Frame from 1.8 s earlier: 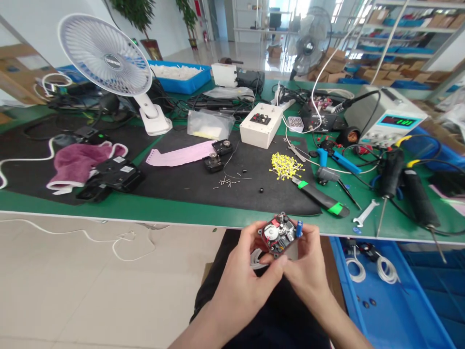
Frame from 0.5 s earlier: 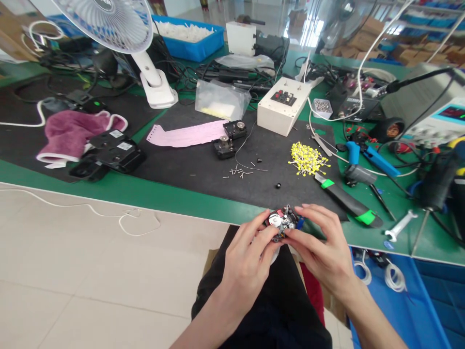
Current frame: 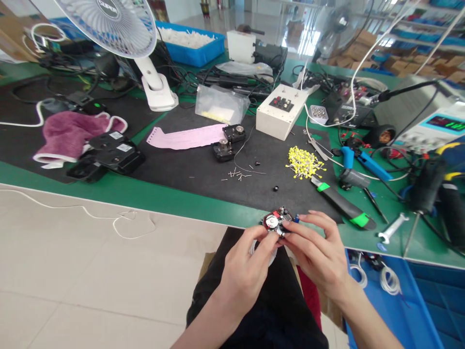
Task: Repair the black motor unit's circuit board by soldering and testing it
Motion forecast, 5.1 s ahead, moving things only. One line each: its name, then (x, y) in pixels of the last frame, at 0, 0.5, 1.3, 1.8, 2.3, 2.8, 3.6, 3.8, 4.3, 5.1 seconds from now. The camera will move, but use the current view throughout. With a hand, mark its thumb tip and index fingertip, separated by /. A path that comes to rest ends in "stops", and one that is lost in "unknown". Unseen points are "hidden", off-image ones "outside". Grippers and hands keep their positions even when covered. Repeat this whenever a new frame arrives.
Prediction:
black motor unit with circuit board: (278, 223) (278, 223) (278, 222) (281, 214) (284, 207) (281, 220) (285, 222) stops
black soldering iron: (395, 92) (395, 92) (395, 92) (395, 92) (388, 136) (381, 193) (365, 230) stops
right hand: (294, 240)/(286, 239) (294, 241)/(283, 238) (294, 241)/(281, 237) (385, 107)/(376, 114) unknown

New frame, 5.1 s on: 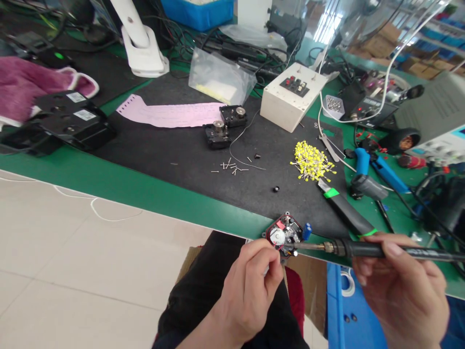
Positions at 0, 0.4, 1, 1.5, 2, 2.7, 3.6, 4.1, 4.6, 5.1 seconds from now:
black motor unit with circuit board: (284, 235) (284, 234) (286, 236) (295, 240) (303, 242) (304, 244) (315, 247) stops
black soldering iron: (371, 249) (367, 250) (395, 242) (345, 207) (347, 203) (351, 200) (403, 280) (400, 281) (397, 281) (416, 272)
left hand: (270, 260)/(278, 254) (271, 261)/(278, 255) (270, 263)/(278, 263) (276, 261)/(286, 251) (294, 263)/(304, 268) (287, 261)/(284, 255) (299, 263)/(308, 263) (299, 260)/(308, 265) (300, 260)/(309, 265) (296, 257)/(301, 255)
right hand: (388, 251)/(375, 242) (381, 250)/(368, 242) (448, 261)/(423, 241) (363, 225)/(366, 212) (369, 214)/(367, 205) (386, 217)/(378, 207) (446, 294)/(426, 277) (437, 296)/(419, 276) (432, 294)/(417, 278) outside/(444, 279)

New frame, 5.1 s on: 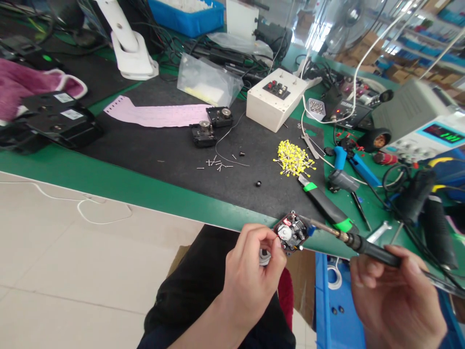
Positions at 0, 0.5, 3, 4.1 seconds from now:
black soldering iron: (372, 250) (359, 254) (402, 92) (402, 92)
left hand: (273, 244)/(276, 241) (276, 242)/(276, 237) (267, 233)/(255, 233) unknown
right hand: (409, 267)/(393, 253) (386, 265)/(375, 252) (408, 154)/(395, 147) unknown

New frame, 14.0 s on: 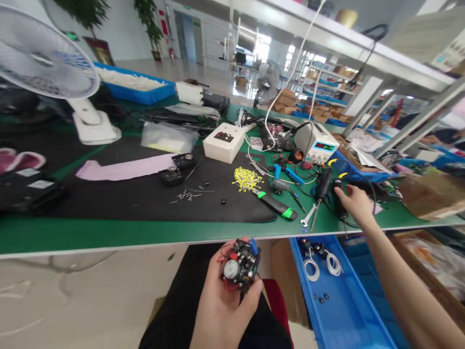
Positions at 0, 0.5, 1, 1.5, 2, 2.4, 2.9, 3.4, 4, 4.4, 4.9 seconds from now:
black motor unit with circuit board: (240, 265) (242, 293) (244, 302) (245, 303) (232, 300) stops
black electric screwdriver: (340, 199) (332, 207) stops
left hand: (258, 274)/(235, 247) (254, 304)/(231, 257) (249, 319)/(235, 267) (250, 319)/(236, 265) (250, 312)/(221, 265) (254, 312)/(224, 264) (254, 309)/(221, 263) (249, 310)/(222, 260) (242, 318)/(223, 259) (245, 321)/(224, 261) (254, 327)/(227, 265)
right hand: (335, 187)/(340, 185) (258, 288)/(251, 261) (259, 295)/(260, 286) (260, 295)/(261, 291) (253, 294)/(253, 297) (254, 294)/(252, 300) (255, 298)/(253, 302) (253, 306)/(251, 305) (254, 310)/(241, 309) (256, 308)/(243, 317) (267, 317)/(243, 321)

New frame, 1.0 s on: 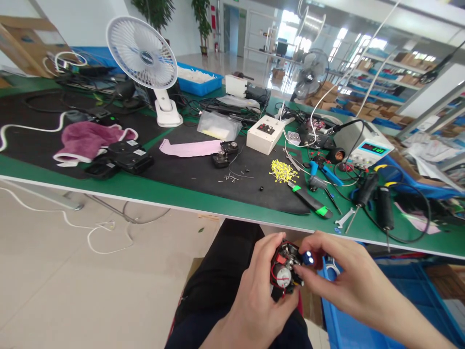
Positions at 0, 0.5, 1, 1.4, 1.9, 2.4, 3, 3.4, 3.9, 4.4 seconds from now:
black motor unit with circuit board: (287, 269) (287, 270) (277, 264) (278, 263) (277, 263) (277, 262) (278, 261) (279, 263) (277, 264) (275, 264)
left hand: (285, 285)/(282, 238) (287, 285)/(283, 237) (289, 280)/(269, 235) (292, 280)/(270, 235) (293, 278)/(268, 234) (288, 277)/(268, 232) (280, 282)/(271, 230) (284, 285)/(272, 232) (292, 291)/(273, 236) (282, 282)/(268, 232)
right hand: (301, 267)/(303, 259) (301, 267)/(302, 264) (297, 264)/(299, 265) (296, 265)/(297, 268) (299, 268)/(298, 270) (295, 273)/(295, 272) (295, 278)/(284, 273) (298, 276)/(287, 279) (307, 286)/(287, 282) (308, 271)/(298, 266)

